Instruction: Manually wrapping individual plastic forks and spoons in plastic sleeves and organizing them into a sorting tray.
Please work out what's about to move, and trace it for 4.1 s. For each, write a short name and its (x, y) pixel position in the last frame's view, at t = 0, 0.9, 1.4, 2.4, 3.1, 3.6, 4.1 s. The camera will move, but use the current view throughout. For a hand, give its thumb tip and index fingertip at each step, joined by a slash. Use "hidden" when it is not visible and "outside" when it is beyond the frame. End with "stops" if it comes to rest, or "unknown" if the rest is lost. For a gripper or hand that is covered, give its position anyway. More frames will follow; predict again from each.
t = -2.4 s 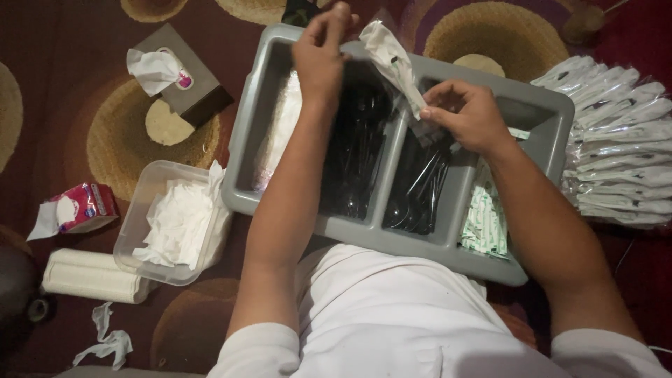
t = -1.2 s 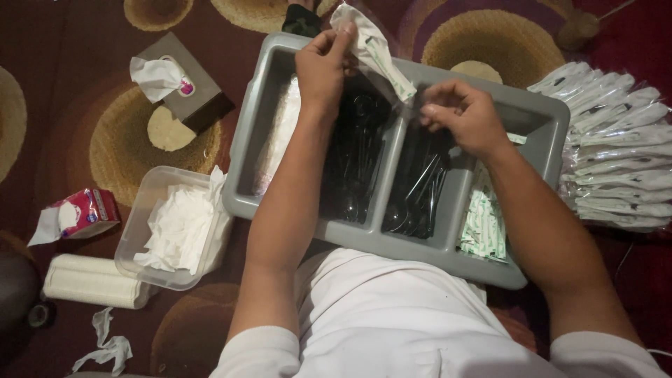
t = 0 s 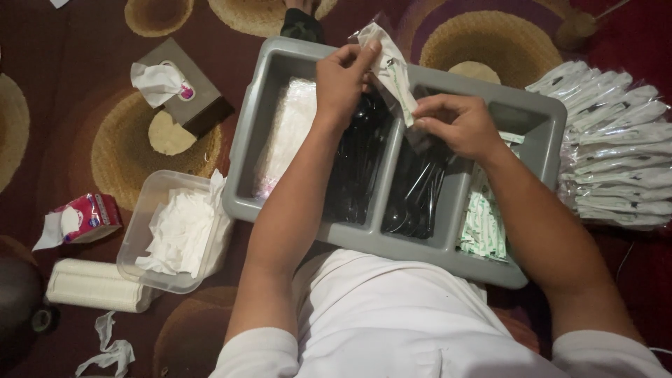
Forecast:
napkin-wrapped cutlery in clear sleeve: (392, 76) (474, 8) (598, 84) hidden hidden hidden hidden
left hand: (374, 46)/(376, 57) (395, 74)/(389, 62) (420, 96)/(418, 70) (415, 94)/(414, 70) (323, 148)/(302, 93) (286, 246)/(277, 215) (306, 242)/(295, 213)
right hand: (421, 126)/(416, 113) (481, 77)/(480, 62) (615, 48)/(634, 25) (574, 127)/(599, 108) (535, 175)/(534, 165) (539, 178)/(539, 169) (567, 175)/(565, 169)

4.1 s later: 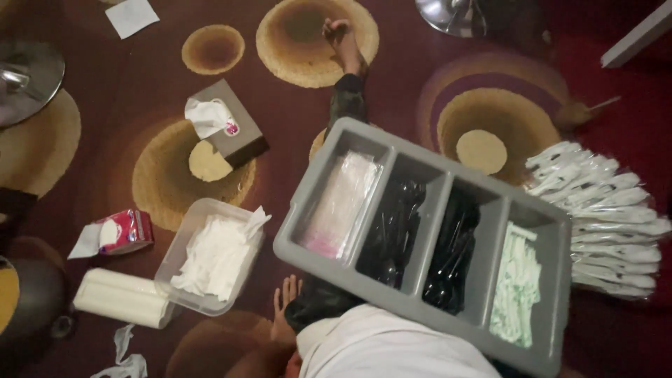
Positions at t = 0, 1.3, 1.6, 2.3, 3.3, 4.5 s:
gray four-compartment cutlery tray: (433, 239) hidden (424, 226) (409, 244) (418, 236) (418, 236)
white paper napkin: (254, 224) (254, 224) (255, 233) (391, 144) (430, 189) (430, 224)
left hand: (314, 311)/(304, 281) (254, 298)/(246, 291) (254, 242)/(247, 226) (382, 130)/(384, 119) (432, 172)/(422, 153) (435, 190)/(425, 178)

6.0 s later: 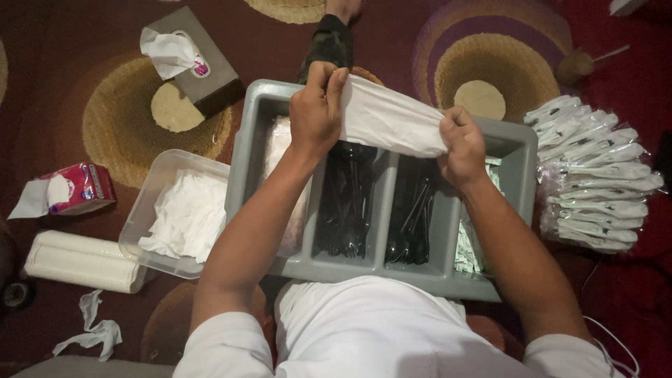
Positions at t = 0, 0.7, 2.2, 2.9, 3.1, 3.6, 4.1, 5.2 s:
white paper napkin: (391, 118) (402, 119) (455, 132) (438, 134) (439, 131) (437, 126) (442, 114) (429, 133)
black plastic fork: hidden hidden hidden hidden hidden (376, 135) (427, 145) (429, 156)
left hand: (342, 73)/(338, 80) (339, 77)/(335, 82) (360, 124)/(345, 126) (345, 172)/(347, 174) (346, 171)/(347, 170) (361, 158)/(348, 163) (415, 164)/(405, 158) (418, 178)/(417, 164)
right hand: (446, 123)/(448, 125) (463, 115)/(475, 110) (468, 130)/(471, 104) (461, 130)/(464, 103) (462, 128)/(466, 102) (463, 127)/(463, 96) (434, 133)/(459, 92) (429, 140)/(447, 96)

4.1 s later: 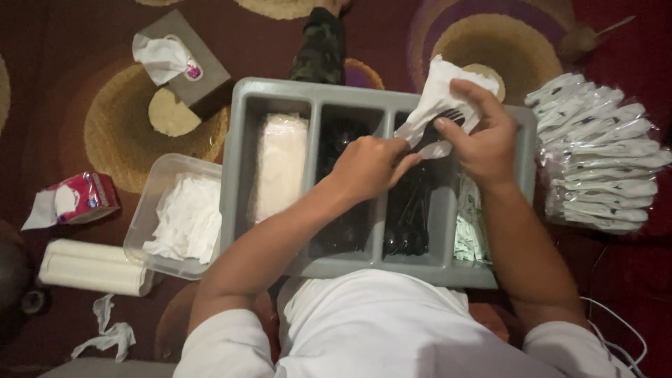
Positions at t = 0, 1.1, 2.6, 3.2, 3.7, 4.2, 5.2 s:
white paper napkin: (439, 105) (426, 126) (438, 116) (426, 122) (428, 127) (425, 129) (412, 115)
black plastic fork: (425, 139) (428, 149) (434, 138) (427, 144) (425, 144) (421, 141) (403, 133)
left hand: (413, 159)/(403, 153) (417, 173)/(416, 158) (398, 173)/(388, 167) (417, 171)/(411, 148) (413, 175)/(412, 155) (409, 170)/(411, 153) (410, 145)/(399, 141)
right hand: (432, 126)/(457, 81) (427, 132)/(445, 86) (445, 115)/(471, 77) (427, 128)/(451, 85) (428, 127)/(450, 87) (450, 133)/(456, 97) (426, 157)/(420, 138)

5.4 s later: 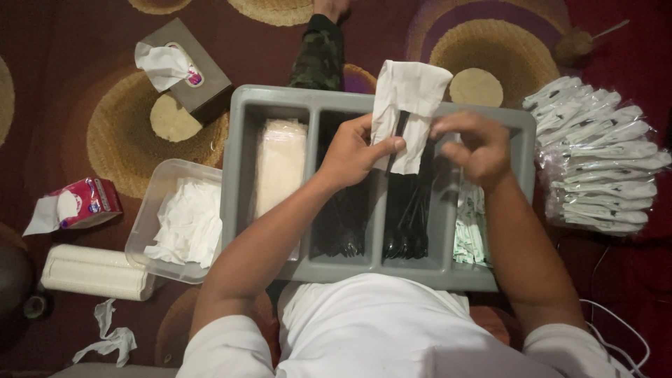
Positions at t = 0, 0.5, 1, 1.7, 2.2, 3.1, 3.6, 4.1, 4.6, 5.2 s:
white paper napkin: (407, 113) (413, 124) (414, 122) (396, 141) (396, 144) (397, 147) (397, 148) (393, 152) (394, 152) (400, 168)
black plastic fork: (399, 132) (408, 138) (405, 140) (390, 159) (393, 159) (390, 164) (389, 164) (388, 167) (389, 166) (395, 182)
left hand: (407, 143)/(394, 143) (410, 156)/(400, 153) (407, 153)/(402, 147) (387, 119)/(377, 99) (379, 120)/(372, 114) (382, 132)/(391, 128) (389, 135)/(390, 118) (390, 139)/(386, 128) (393, 138)/(389, 128) (398, 153)/(397, 144)
right hand: (440, 146)/(436, 128) (426, 160)/(421, 108) (421, 154)/(413, 126) (402, 163)/(394, 144) (404, 159)/(392, 147) (402, 159)/(389, 147) (402, 163)/(390, 152) (401, 170)/(388, 158) (430, 134)/(425, 111) (416, 151)/(413, 133)

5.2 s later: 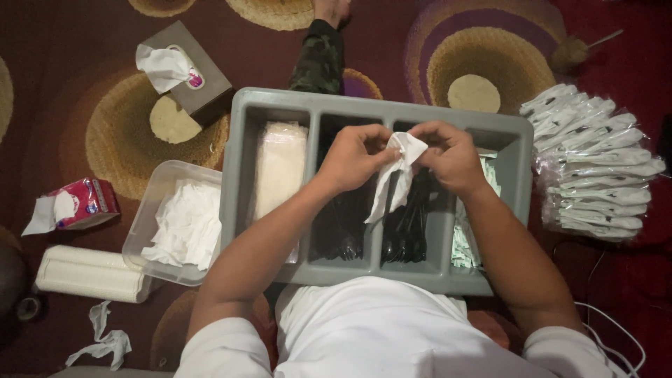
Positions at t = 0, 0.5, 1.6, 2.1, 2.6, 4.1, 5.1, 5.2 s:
white paper napkin: (398, 170) (401, 174) (417, 152) (427, 141) (429, 137) (400, 176) (406, 157) (406, 156)
black plastic fork: (393, 184) (399, 186) (409, 161) (421, 149) hidden (404, 177) (407, 153) (407, 153)
left hand: (396, 156)/(395, 147) (400, 165)/(402, 147) (398, 164)/(398, 154) (395, 163)/(399, 152) (394, 161)/(393, 154) (367, 150)/(379, 136) (369, 138)/(379, 126) (370, 138)/(384, 128)
right hand: (413, 153)/(411, 135) (413, 157)/(414, 143) (435, 137)/(440, 128) (442, 122)/(448, 113) (444, 120)/(450, 114) (432, 201)/(392, 156) (431, 185)/(402, 134) (423, 188)/(403, 137)

